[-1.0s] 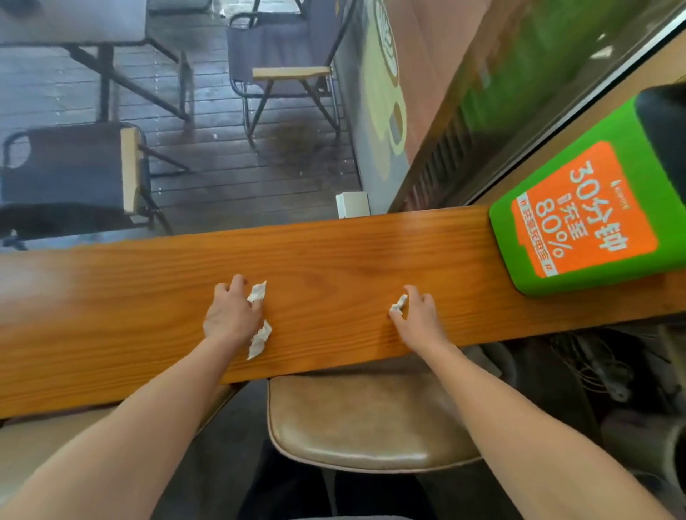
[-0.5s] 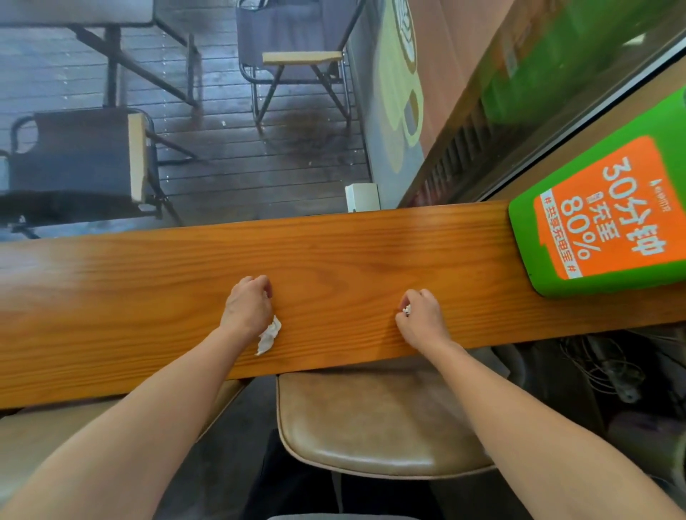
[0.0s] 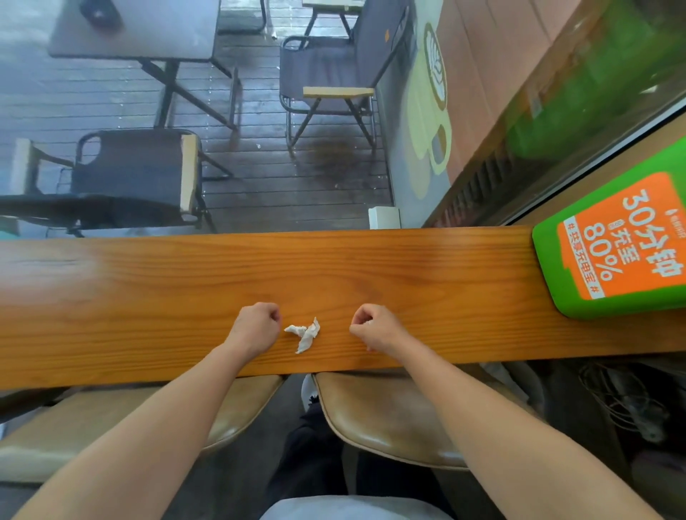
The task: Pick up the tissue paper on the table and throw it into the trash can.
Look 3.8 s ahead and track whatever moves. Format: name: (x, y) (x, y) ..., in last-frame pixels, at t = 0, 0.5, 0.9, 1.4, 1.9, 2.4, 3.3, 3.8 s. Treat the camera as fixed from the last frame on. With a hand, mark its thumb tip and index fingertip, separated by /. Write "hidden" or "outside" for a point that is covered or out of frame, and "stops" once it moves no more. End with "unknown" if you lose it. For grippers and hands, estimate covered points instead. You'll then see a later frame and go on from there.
long crumpled white tissue: (309, 336) (309, 336) (311, 342) (378, 347) (654, 495) hidden hidden hidden
left hand: (268, 320)/(275, 331) (302, 333)/(300, 320) (300, 318)/(292, 322) (335, 328)/(338, 336) (600, 462)/(582, 456) (659, 518)/(637, 497) (526, 406)/(530, 399) (504, 394)/(515, 387)
right hand: (351, 330)/(354, 329) (302, 337)/(314, 320) (313, 331)/(320, 325) (384, 344)/(373, 340) (632, 500)/(644, 504) outside (533, 420)/(539, 415) (511, 406)/(521, 392)

